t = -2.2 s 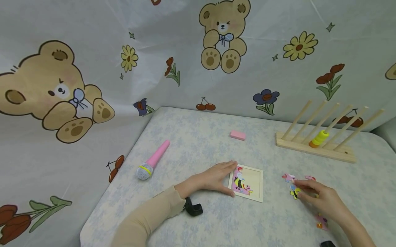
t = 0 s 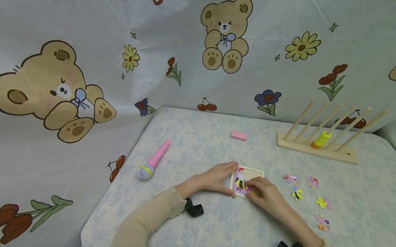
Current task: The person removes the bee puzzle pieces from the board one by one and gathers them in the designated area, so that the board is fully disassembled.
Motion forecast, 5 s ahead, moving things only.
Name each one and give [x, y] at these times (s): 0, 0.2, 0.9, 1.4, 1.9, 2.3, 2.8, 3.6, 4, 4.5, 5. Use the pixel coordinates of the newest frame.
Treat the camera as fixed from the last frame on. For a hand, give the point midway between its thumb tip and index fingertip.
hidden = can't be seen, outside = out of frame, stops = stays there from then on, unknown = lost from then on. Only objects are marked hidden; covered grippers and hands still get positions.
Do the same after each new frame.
pink puzzle piece with orange and yellow details: [247, 189] [248, 189] [248, 190] [247, 190] [246, 189] [251, 187] [301, 208] stops
right hand: [248, 190] [249, 191] [249, 192] [250, 192] [249, 193] [256, 190] [307, 211] [284, 172] [246, 169] stops

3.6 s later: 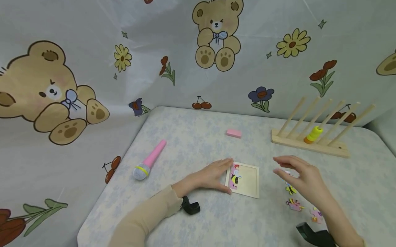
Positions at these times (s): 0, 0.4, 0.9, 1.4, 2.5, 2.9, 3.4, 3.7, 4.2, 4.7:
right hand: [277, 167] [241, 166] stops

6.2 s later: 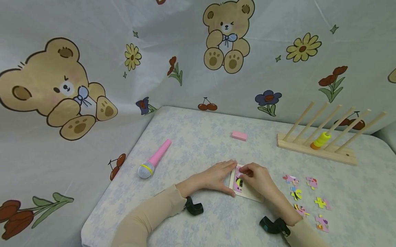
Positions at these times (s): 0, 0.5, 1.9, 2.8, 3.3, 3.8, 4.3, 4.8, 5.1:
pink corner puzzle piece with red heart: [239, 171] [239, 170] [247, 170] [272, 175] stops
right hand: [243, 174] [243, 174] [253, 171] [273, 179] [239, 177] [237, 177] [237, 176] [240, 178] [240, 178]

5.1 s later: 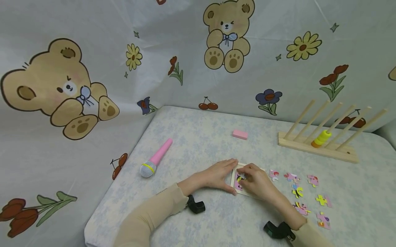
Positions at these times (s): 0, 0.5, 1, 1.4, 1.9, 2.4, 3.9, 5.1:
puzzle piece with bee wing and stripes: [240, 177] [241, 177] [262, 178] [277, 191] stops
pink corner puzzle piece with bee tail: [238, 185] [238, 185] [238, 185] [238, 185] [238, 185] [238, 184] [238, 184] [275, 211]
right hand: [241, 177] [241, 176] [263, 179] [277, 193] [275, 183] [242, 183] [238, 185] [275, 212]

